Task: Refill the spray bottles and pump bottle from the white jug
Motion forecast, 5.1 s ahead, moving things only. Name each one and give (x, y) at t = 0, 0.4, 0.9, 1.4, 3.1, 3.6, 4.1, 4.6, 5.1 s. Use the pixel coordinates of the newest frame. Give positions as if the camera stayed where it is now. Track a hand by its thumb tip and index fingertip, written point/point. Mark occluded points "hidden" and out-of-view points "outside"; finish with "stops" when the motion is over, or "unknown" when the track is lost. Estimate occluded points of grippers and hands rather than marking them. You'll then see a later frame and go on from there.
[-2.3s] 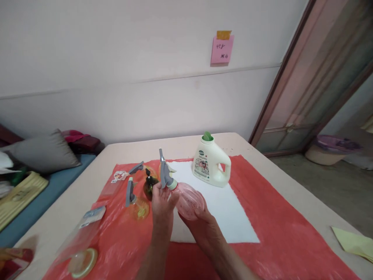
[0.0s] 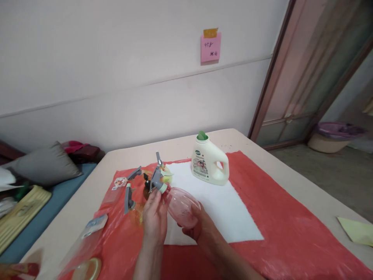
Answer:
pink spray bottle: (180, 205) (180, 205) (180, 207) (180, 209) (187, 198) (198, 205) stops
left hand: (160, 190)/(161, 184) (158, 189)/(160, 187) (158, 190)/(160, 188) (159, 191)/(160, 188) (194, 213)/(182, 188) (201, 220)/(188, 193) (203, 227)/(190, 197) (202, 225)/(189, 197) (199, 223)/(188, 197)
right hand: (191, 202)/(185, 200) (184, 216)/(193, 196) (186, 213)/(191, 199) (188, 210)/(187, 202) (207, 187)/(203, 181) (204, 191)/(202, 185) (206, 191)/(203, 187) (203, 191)/(202, 187) (202, 190)/(202, 189)

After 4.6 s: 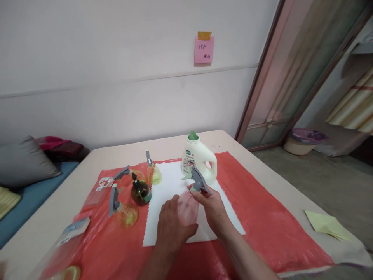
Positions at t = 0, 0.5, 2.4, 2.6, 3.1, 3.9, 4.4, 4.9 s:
pink spray bottle: (188, 207) (188, 206) (223, 155) stops
yellow ribbed bottle: (128, 215) (128, 215) (128, 215) (128, 215) (128, 215) (130, 217) (171, 217) (181, 208)
grey trigger spray head: (114, 201) (114, 201) (114, 201) (114, 201) (114, 201) (115, 201) (139, 193) (148, 195)
left hand: (190, 224)/(178, 197) (187, 222)/(178, 197) (182, 209)/(182, 201) (183, 211)/(183, 201) (173, 210)/(174, 204) (123, 203)/(120, 206) (155, 200)/(154, 194) (148, 192)/(151, 195)
right hand: (192, 190)/(191, 186) (191, 189)/(191, 188) (228, 151)/(231, 148) (225, 164)/(229, 159) (189, 189)/(194, 182) (191, 193)/(192, 186) (180, 200)/(168, 206) (189, 193)/(184, 198)

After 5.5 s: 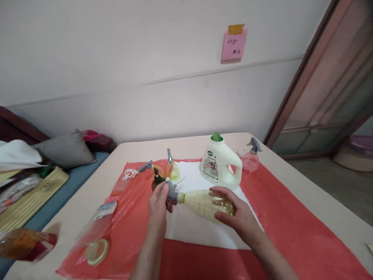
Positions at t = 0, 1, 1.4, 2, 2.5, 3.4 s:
yellow ribbed bottle: (207, 205) (219, 202) (217, 201) (219, 200) (237, 187) (236, 188)
grey trigger spray head: (171, 194) (182, 205) (181, 200) (177, 193) (161, 188) (174, 208)
left hand: (167, 184)/(170, 184) (181, 192)/(176, 183) (177, 188)/(178, 185) (177, 189)/(170, 181) (159, 186)/(149, 179) (175, 203)/(169, 198)
right hand: (213, 212)/(211, 191) (231, 189)/(223, 188) (227, 188)/(222, 188) (230, 186)/(222, 189) (251, 178)/(244, 181) (249, 179)/(243, 183)

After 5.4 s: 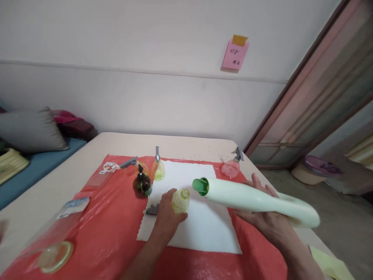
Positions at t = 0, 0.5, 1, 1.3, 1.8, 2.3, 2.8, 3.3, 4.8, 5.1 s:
yellow ribbed bottle: (181, 201) (183, 206) (183, 207) (183, 208) (184, 209) stops
white jug with green spout: (254, 199) (268, 207) (268, 207) (270, 208) stops
left hand: (183, 214)/(176, 190) (185, 220)/(180, 195) (185, 220)/(180, 195) (185, 221)/(181, 197) (185, 223)/(181, 198) (185, 226)/(180, 200) stops
right hand: (234, 206)/(255, 177) (239, 209)/(248, 184) (239, 209)/(246, 184) (240, 210)/(246, 185) (240, 209)/(243, 185) (241, 206)/(240, 184) stops

